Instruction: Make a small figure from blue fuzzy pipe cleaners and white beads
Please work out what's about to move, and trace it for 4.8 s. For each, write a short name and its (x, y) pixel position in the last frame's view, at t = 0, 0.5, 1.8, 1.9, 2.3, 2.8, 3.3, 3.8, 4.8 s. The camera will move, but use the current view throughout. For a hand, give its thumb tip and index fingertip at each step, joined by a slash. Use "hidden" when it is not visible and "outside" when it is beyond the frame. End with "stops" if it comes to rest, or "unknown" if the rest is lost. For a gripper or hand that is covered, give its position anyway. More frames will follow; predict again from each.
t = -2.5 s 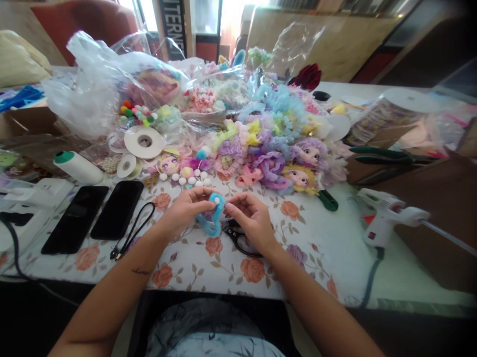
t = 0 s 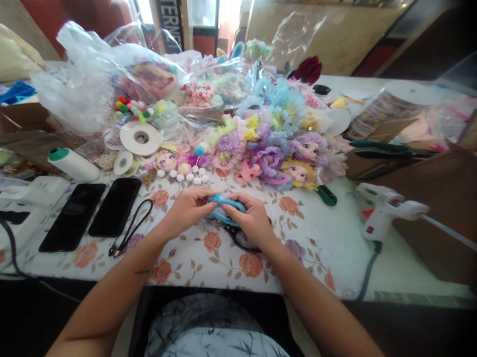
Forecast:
blue fuzzy pipe cleaner figure with white bead: (223, 208) (223, 209) (222, 209) (222, 209) (223, 209) (222, 208) (224, 210) (223, 208) (207, 187)
left hand: (217, 203)/(223, 195) (217, 205)/(224, 198) (223, 208)/(217, 197) (223, 209)/(221, 194) (224, 207)/(224, 196) (222, 209)/(224, 196) (224, 208)/(225, 192) (222, 203)/(223, 190) (199, 181)/(197, 173)
right hand: (223, 205)/(224, 205) (222, 205)/(223, 206) (224, 200)/(225, 204) (224, 200)/(225, 204) (223, 202)/(222, 204) (224, 203)/(222, 207) (225, 199)/(225, 205) (225, 200)/(224, 205) (247, 235)/(242, 217)

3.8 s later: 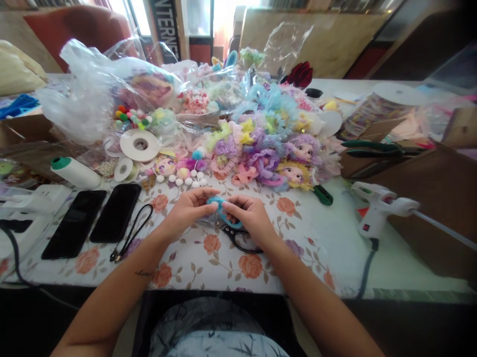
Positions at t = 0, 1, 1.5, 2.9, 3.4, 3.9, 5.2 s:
blue fuzzy pipe cleaner figure with white bead: (221, 210) (205, 190) (203, 188) (200, 188) (175, 181) (192, 189) (196, 209)
black-handled scissors: (233, 233) (234, 227) (247, 231) (249, 222) (242, 233) (241, 237) (250, 246)
left hand: (220, 206)/(221, 192) (198, 184)/(196, 177) (200, 186)/(194, 172) (194, 182)/(191, 175) (155, 160)/(159, 162) (195, 186)/(198, 175) (204, 200)/(204, 200)
right hand: (223, 202)/(223, 207) (246, 237)/(241, 218) (237, 235)/(245, 234) (249, 218)/(239, 242) (237, 238)/(234, 250) (235, 238)/(235, 258) (243, 251)/(249, 272)

